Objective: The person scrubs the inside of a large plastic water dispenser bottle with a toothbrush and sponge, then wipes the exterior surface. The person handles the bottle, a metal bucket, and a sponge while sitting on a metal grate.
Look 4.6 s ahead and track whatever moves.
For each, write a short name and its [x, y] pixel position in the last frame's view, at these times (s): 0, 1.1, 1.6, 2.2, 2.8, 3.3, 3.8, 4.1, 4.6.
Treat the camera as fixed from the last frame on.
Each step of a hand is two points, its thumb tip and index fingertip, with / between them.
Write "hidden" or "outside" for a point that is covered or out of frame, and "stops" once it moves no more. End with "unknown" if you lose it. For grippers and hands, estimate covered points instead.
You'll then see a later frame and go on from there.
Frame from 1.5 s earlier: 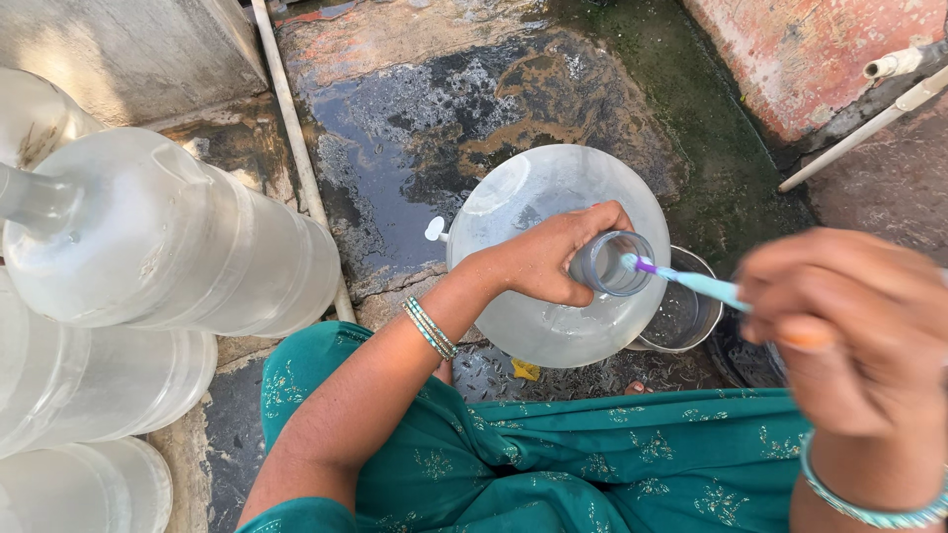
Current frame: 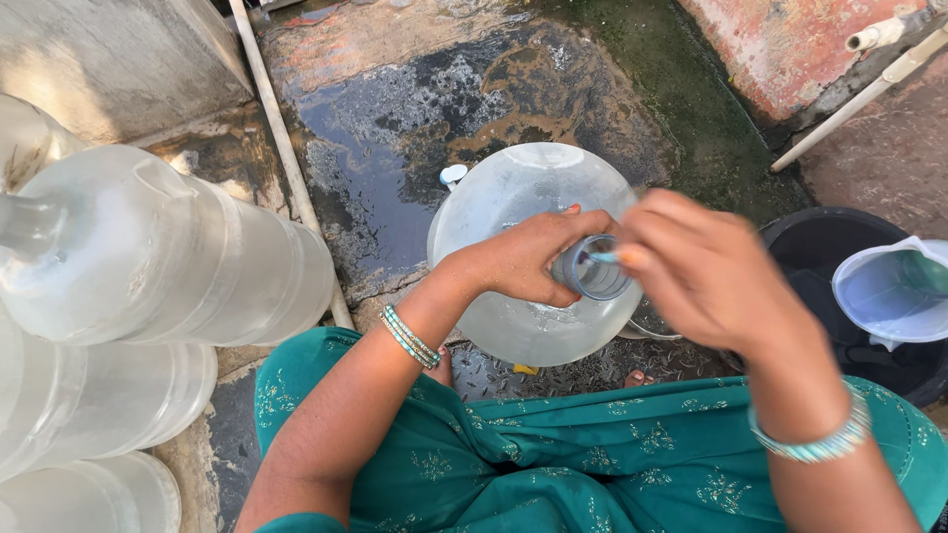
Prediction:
light blue and purple toothbrush: [601, 258] hidden hidden hidden hidden [601, 257] [644, 280] [592, 264] [595, 257]
left hand: [572, 302]/[610, 243] [583, 303]/[625, 230] [610, 293]/[611, 225] [579, 300]/[614, 249] [573, 296]/[608, 219] [603, 307]/[613, 223] [581, 298]/[611, 236] [571, 300]/[601, 232] [574, 292]/[586, 220]
right hand: [628, 257]/[635, 249] [601, 263]/[606, 254] [594, 262]/[611, 255] [572, 262]/[580, 252] [586, 268]/[602, 256] [624, 273]/[629, 253] [682, 299]/[681, 278] [607, 274]/[618, 261] [605, 236]/[612, 233]

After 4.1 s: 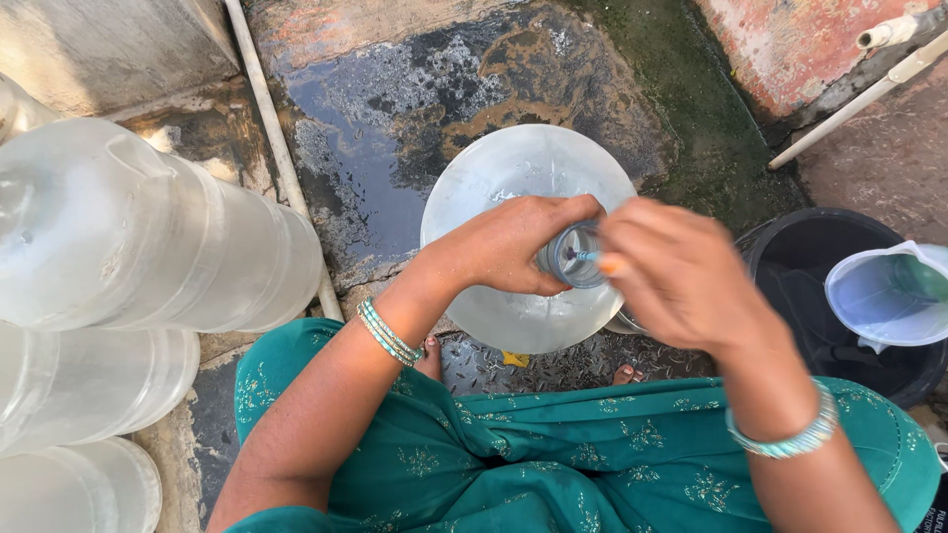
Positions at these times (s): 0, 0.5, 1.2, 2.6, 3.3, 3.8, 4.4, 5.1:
light blue and purple toothbrush: [590, 258] [593, 251] [604, 254] [639, 300] [597, 270] [628, 295] [645, 301] [626, 286]
left hand: [565, 293]/[598, 224] [569, 285]/[583, 212] [569, 292]/[588, 226] [551, 295]/[603, 238] [546, 290]/[583, 226] [538, 295]/[596, 243] [545, 298]/[603, 244] [547, 298]/[585, 234]
right hand: [605, 268]/[616, 255] [604, 229]/[611, 226] [621, 253]/[636, 249] [656, 334]/[692, 324] [594, 295]/[630, 255] [643, 325]/[683, 303] [678, 400]/[708, 339] [639, 332]/[677, 291]

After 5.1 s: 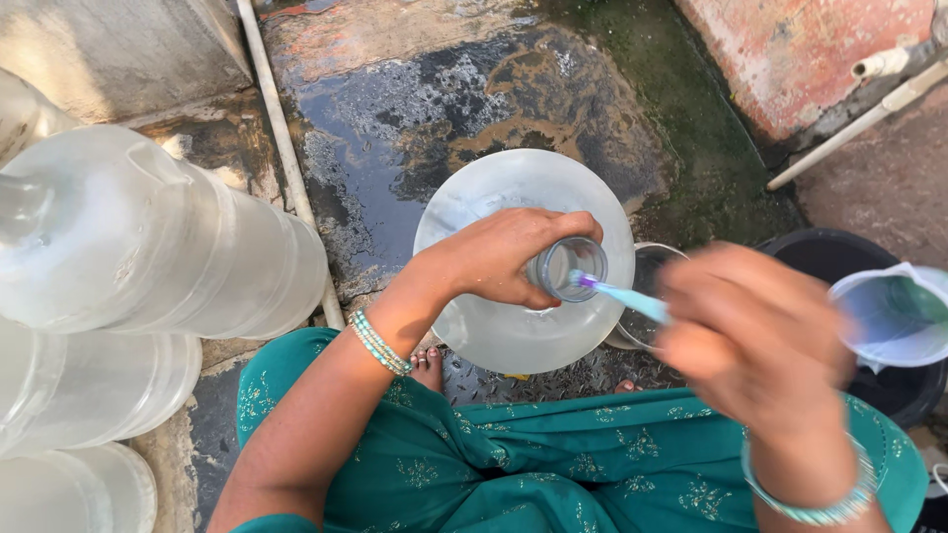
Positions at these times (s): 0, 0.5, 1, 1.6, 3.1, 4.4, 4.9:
large clear water bottle with tap: [524, 261] [534, 254] [540, 256] [543, 258] [542, 249] [521, 242] [513, 229]
light blue and purple toothbrush: [631, 299] [659, 308] [681, 300] [677, 289] [602, 261] [661, 284] hidden
left hand: [549, 307]/[587, 245] [556, 307]/[603, 240] [562, 311]/[612, 249] [570, 311]/[612, 250] [583, 293]/[590, 218] [570, 248]/[556, 184] unknown
right hand: [644, 345]/[681, 304] [678, 361]/[716, 321] [736, 381]/[743, 314] [738, 359]/[744, 301] [614, 254]/[646, 245] [647, 246]/[660, 253] [511, 391]/[523, 375]

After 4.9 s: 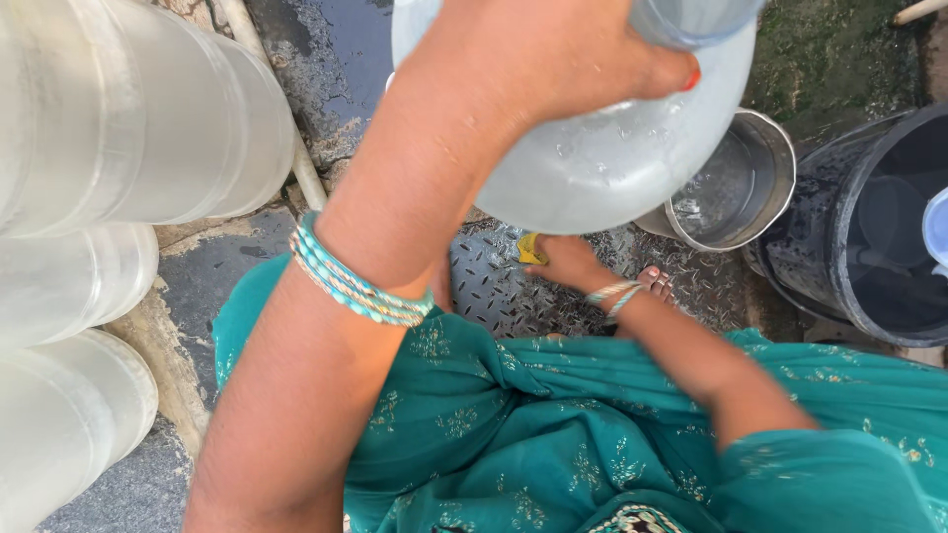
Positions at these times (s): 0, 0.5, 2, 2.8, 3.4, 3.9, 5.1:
large clear water bottle with tap: [588, 84] [576, 61] [579, 52] [553, 43] [484, 63] [469, 70] [465, 47]
small yellow sponge: [530, 249] [638, 209] outside [668, 132] [556, 122] outside outside
right hand: [533, 274]/[547, 257] [653, 198]/[640, 184] outside [575, 188]/[610, 134] [516, 182]/[542, 113] outside outside

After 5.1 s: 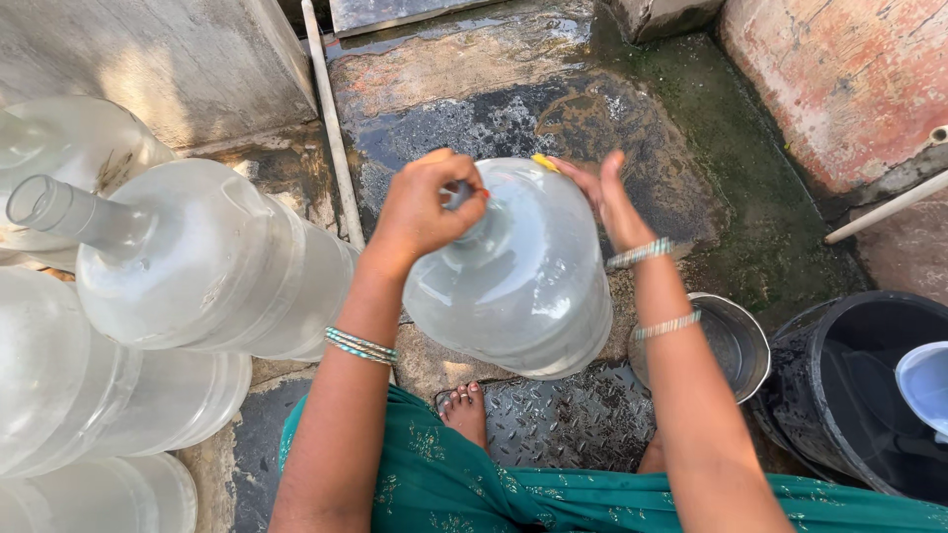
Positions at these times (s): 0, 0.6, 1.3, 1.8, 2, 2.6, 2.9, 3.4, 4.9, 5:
large clear water bottle with tap: [508, 266] [510, 259] [490, 246] [500, 255] [500, 260] [500, 258] [500, 253] [499, 257] [510, 268] [509, 266]
small yellow sponge: [545, 163] [562, 185] [569, 208] [574, 225] [602, 267] [608, 275] [541, 261] hidden [633, 289] [632, 284]
left hand: [481, 199]/[476, 191] [443, 200]/[439, 197] [441, 171]/[422, 183] [428, 209]/[408, 208] [419, 213]/[399, 209] [407, 205]/[387, 203] [406, 203]/[387, 200] [399, 190]/[382, 194] [385, 204]/[364, 207] [387, 204]/[364, 209]
right hand: [611, 162]/[549, 162] [624, 194]/[565, 176] [592, 249]/[571, 213] [608, 252]/[581, 228] [628, 264]/[596, 251] [629, 273]/[605, 266] [554, 319]/[552, 260] [667, 306]/[602, 298] [644, 292]/[617, 287] [660, 306]/[604, 307]

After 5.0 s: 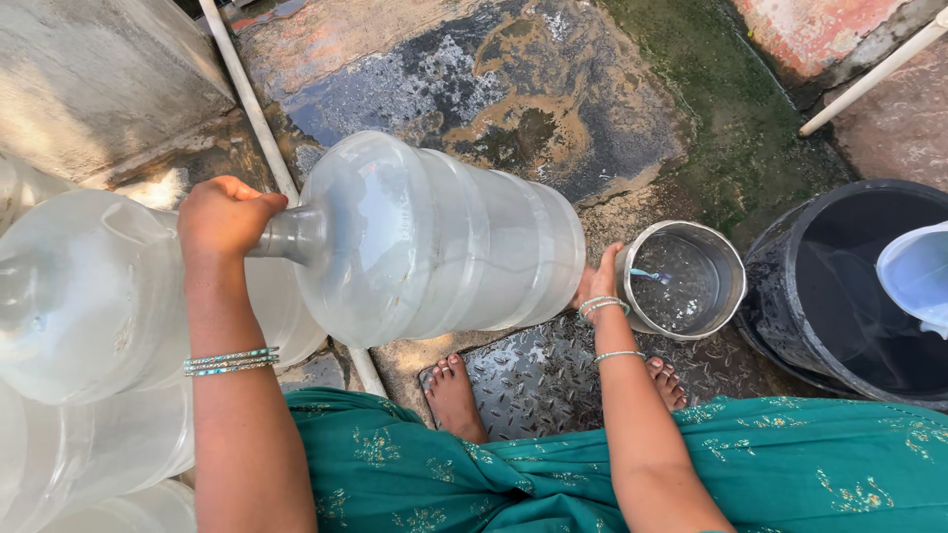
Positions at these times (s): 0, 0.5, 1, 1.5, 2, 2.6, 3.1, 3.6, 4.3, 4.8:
large clear water bottle with tap: [436, 241] [438, 243] [442, 252] [451, 255] [443, 247] [445, 239] [447, 238] [448, 237] [436, 234] [439, 226]
small yellow sponge: [584, 229] [566, 205] [551, 202] [471, 210] [579, 232] [608, 238] [635, 230] [662, 223] [567, 215] [459, 221]
left hand: [282, 203]/[258, 214] [297, 208]/[279, 211] [299, 215]/[279, 214] [312, 215]/[292, 211] [308, 203]/[286, 203] [307, 199]/[282, 200] [315, 197]/[288, 199] [328, 192]/[298, 196] [305, 191]/[274, 205] [307, 185]/[274, 200]
right hand: [617, 246]/[566, 255] [574, 212]/[571, 201] [546, 224]/[549, 210] [484, 271]/[483, 217] [562, 240]/[573, 211] [605, 240]/[615, 224] [669, 279]/[672, 268] [659, 221]/[665, 218] [564, 228]/[577, 211] [461, 297]/[475, 225]

